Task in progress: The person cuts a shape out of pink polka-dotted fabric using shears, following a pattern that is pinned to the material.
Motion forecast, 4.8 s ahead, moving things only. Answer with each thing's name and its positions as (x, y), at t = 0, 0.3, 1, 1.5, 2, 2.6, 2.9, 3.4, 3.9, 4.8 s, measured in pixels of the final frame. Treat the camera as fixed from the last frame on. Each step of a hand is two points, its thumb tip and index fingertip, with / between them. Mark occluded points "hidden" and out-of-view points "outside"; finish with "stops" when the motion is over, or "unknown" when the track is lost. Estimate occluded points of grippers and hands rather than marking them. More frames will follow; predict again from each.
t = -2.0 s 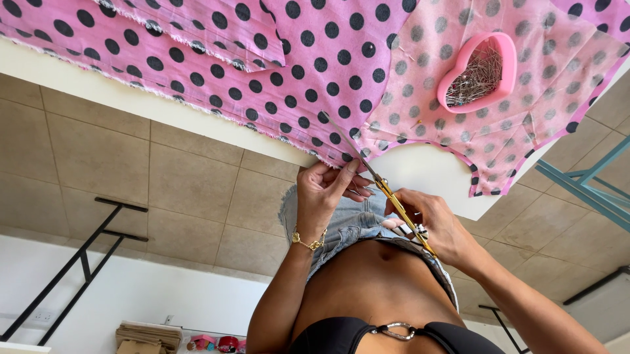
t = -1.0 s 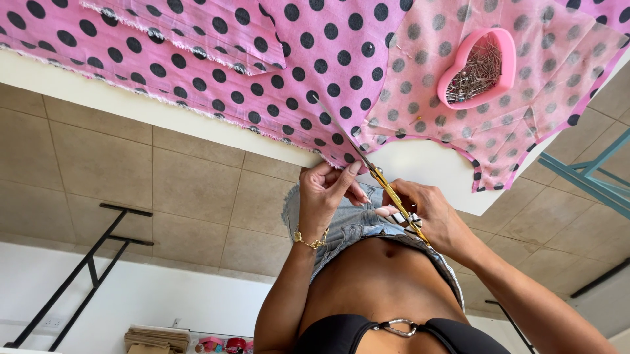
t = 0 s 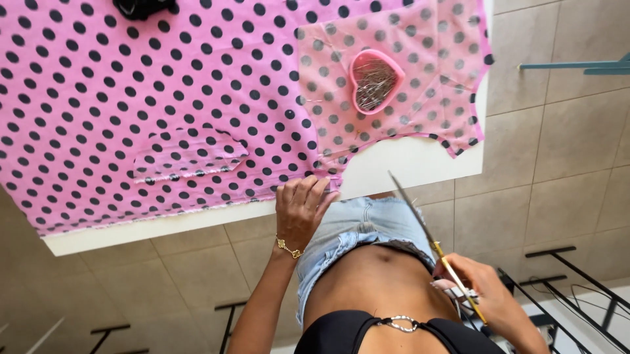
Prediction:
gold-handled shears: (436, 248) (414, 258) (306, 245) (325, 263) (469, 132) (464, 131) (463, 129) (412, 215) (297, 257) (297, 213)
large pink polka-dot fabric: (157, 98) (149, 105) (127, 22) outside outside outside outside outside outside (241, 8)
left hand: (337, 191)/(324, 180) (310, 184)/(308, 179) (288, 177)/(288, 176) (285, 179)/(307, 186) (274, 190)/(311, 197) (336, 179)/(351, 183) (321, 183)/(317, 185) (292, 180)/(295, 182) stops
right hand: (434, 279)/(444, 285) (415, 289)/(424, 295) (295, 269)/(296, 279) (310, 271)/(315, 262) (448, 147)/(456, 140) (439, 143)/(451, 144) (437, 144)/(453, 144) (386, 222)/(388, 211) (287, 276)/(285, 279) (274, 234)/(285, 232)

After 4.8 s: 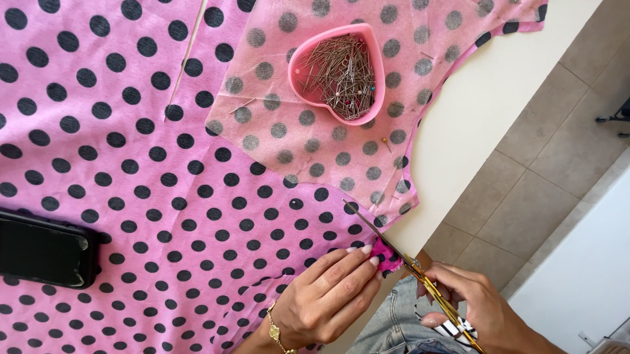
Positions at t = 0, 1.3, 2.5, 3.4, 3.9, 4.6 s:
gold-handled shears: (413, 266) (416, 257) (413, 245) (409, 241) (416, 234) (415, 217)
large pink polka-dot fabric: (138, 187) (127, 194) (120, 210) (121, 214) (117, 215) (121, 219)
left hand: (372, 284)/(380, 276) (364, 287)/(377, 277) (356, 292)/(368, 281) (356, 294)/(365, 286) (352, 293)/(360, 288) (346, 297)/(353, 292)
right hand: (416, 319)/(423, 299) (421, 305)/(444, 293) (421, 293)/(447, 285) (419, 288)/(449, 282) (428, 277)/(462, 272) (432, 266)/(463, 248)

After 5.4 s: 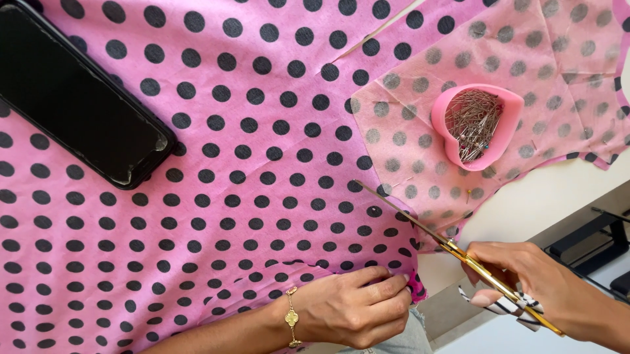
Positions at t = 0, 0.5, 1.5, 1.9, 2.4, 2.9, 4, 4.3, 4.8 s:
gold-handled shears: (452, 248) (458, 241) (439, 235) (423, 260) (389, 261) (392, 261) (387, 241) (388, 237) (385, 227)
large pink polka-dot fabric: (197, 138) (197, 140) (193, 122) (184, 73) (183, 38) (170, 39) (146, 49) stops
left hand: (403, 308)/(396, 307) (398, 307)/(390, 308) (404, 312)/(402, 311) (395, 325)/(393, 324) (381, 340)/(390, 335) (374, 342)/(387, 336) (362, 343)/(379, 339) stops
right hand: (462, 296)/(500, 289) (468, 289)/(506, 280) (450, 283)/(496, 270) (427, 310)/(461, 311) (390, 310)/(415, 311) (375, 325)/(412, 312) (380, 284)/(418, 293) (392, 282)/(420, 292) (374, 273)/(409, 282)

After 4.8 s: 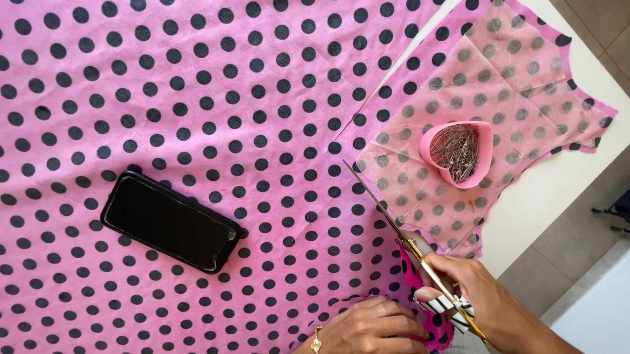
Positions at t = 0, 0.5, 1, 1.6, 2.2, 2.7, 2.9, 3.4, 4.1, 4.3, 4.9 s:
gold-handled shears: (411, 247) (405, 239) (403, 233) (407, 228) (400, 216) (391, 206) (390, 202) (386, 188) (602, 207) outside (516, 21)
large pink polka-dot fabric: (202, 172) (181, 171) (159, 173) (137, 182) (114, 196) (70, 235) (64, 241) (80, 269) outside outside (235, 345)
left hand: (415, 352)/(429, 346) (411, 350)/(426, 345) (409, 351)/(424, 346) (408, 350)/(420, 344) outside/(421, 351) outside outside outside outside outside (460, 282)/(426, 266)
right hand: (413, 288)/(445, 289) (404, 282)/(439, 284) (407, 272)/(438, 279) (407, 267)/(443, 272) (397, 256)/(435, 260) (402, 252)/(423, 262) (401, 261)/(418, 266) (383, 251)/(407, 249) (611, 292)/(596, 306) outside (551, 109)/(588, 78)

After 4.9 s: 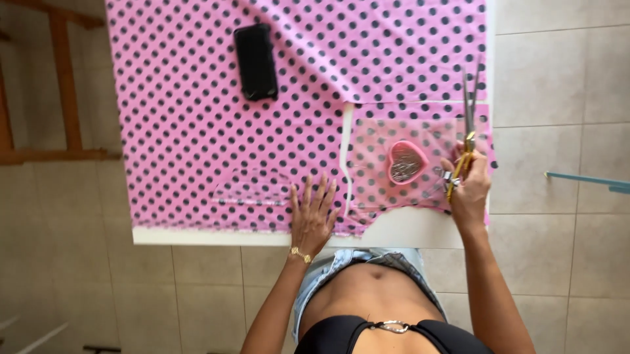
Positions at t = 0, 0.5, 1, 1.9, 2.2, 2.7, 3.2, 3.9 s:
gold-handled shears: (469, 143) (481, 160) (488, 196) (443, 38) (446, 36) (441, 19) stops
pink heart-shaped pin box: (407, 162) (407, 162) (407, 162) (407, 162) (407, 162) (405, 160) (431, 133) outside
small polka-dot fabric scrap: (251, 189) (267, 197) (315, 124) (377, 31) (377, 31) (404, 7) (410, 3) (385, 31)
large pink polka-dot fabric: (276, 88) (297, 56) (297, 56) (297, 56) (297, 56) (295, 55) (297, 54) (282, 87)
left hand: (340, 207)/(336, 181) (271, 187)/(253, 161) (314, 107)/(321, 109) (344, 169)/(339, 149) (320, 158)/(317, 137) (407, 9)/outside (413, 15)/outside (374, 179)/(348, 155)
right hand: (432, 158)/(454, 160) (445, 179)/(457, 176) (462, 205)/(470, 195) (450, 52)/(459, 14) (427, 79)/(440, 55) (392, 177)/(412, 133) (410, 146)/(441, 100) (433, 6)/outside

